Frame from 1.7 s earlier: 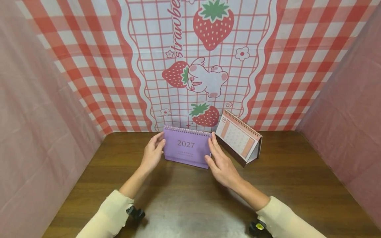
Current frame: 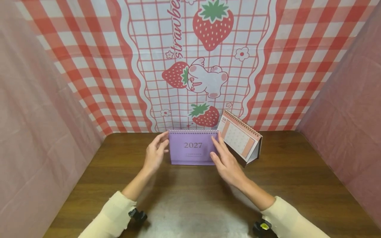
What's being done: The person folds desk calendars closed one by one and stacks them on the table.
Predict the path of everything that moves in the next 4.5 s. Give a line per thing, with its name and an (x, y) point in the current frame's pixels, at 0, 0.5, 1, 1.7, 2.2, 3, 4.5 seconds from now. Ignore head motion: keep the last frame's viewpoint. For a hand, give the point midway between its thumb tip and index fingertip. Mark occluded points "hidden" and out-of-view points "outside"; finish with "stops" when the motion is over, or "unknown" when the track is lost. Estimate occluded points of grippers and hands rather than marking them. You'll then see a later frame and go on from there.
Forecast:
purple 2027 desk calendar: (193, 147) (196, 148) (196, 148) (196, 147) (196, 148) (198, 150) (200, 154)
left hand: (172, 135) (172, 136) (174, 133) (175, 136) (176, 138) (176, 137) (180, 144)
right hand: (215, 144) (220, 139) (225, 132) (223, 136) (224, 138) (226, 137) (224, 142)

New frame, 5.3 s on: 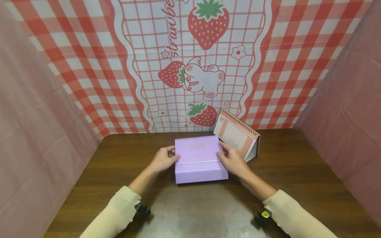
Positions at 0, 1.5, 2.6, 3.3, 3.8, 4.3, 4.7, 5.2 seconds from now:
purple 2027 desk calendar: (200, 159) (201, 166) stops
left hand: (182, 152) (190, 151) (199, 166) (199, 165) (199, 162) (200, 163) (199, 166) (198, 172)
right hand: (221, 146) (212, 153) (201, 167) (203, 165) (205, 160) (204, 160) (203, 162) (204, 170)

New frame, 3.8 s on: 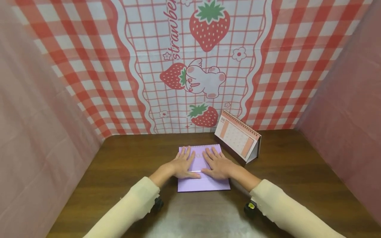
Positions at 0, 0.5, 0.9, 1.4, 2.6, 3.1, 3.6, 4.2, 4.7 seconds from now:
purple 2027 desk calendar: (202, 167) (202, 168) (202, 168) (202, 168) (202, 168) (202, 168) (191, 166) (177, 166) (165, 165)
left hand: (201, 163) (202, 164) (201, 167) (200, 172) (187, 158) (187, 158) (180, 155) (166, 152) (154, 151)
right hand: (206, 161) (206, 160) (204, 163) (205, 171) (218, 157) (216, 159) (207, 159) (193, 159) (182, 158)

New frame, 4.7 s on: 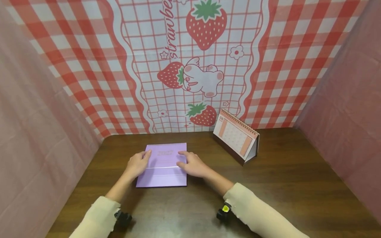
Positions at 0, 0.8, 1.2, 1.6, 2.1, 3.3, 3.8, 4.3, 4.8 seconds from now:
purple 2027 desk calendar: (164, 164) (151, 165) stops
left hand: (153, 150) (142, 151) (144, 152) (143, 148) (151, 146) (181, 143) (191, 139) (198, 135) (204, 131)
right hand: (181, 157) (168, 159) (169, 159) (170, 156) (177, 154) (211, 152) (217, 148) (227, 142) (239, 136)

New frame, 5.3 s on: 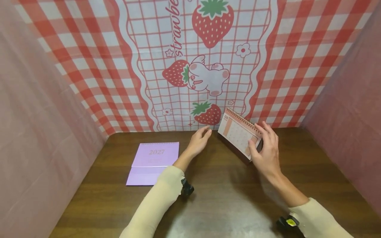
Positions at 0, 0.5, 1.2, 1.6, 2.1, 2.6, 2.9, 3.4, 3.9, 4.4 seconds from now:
left hand: (214, 127) (220, 126) (223, 125) (226, 127) (229, 120) (235, 113) (237, 113) stops
right hand: (255, 133) (261, 132) (260, 132) (265, 133) (268, 137) (269, 142) (270, 143) (271, 142) (271, 139) (272, 137)

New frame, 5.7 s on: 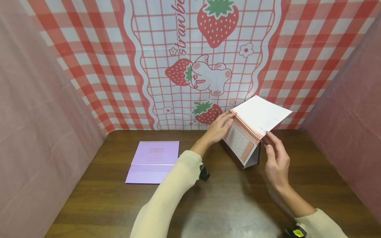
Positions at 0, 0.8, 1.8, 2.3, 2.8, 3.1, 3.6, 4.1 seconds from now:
left hand: (237, 116) (229, 107) (213, 112) (215, 117) (221, 122) (223, 119) (230, 115) (238, 116)
right hand: (270, 138) (262, 141) (255, 150) (255, 152) (258, 146) (263, 144) (267, 149) (265, 152)

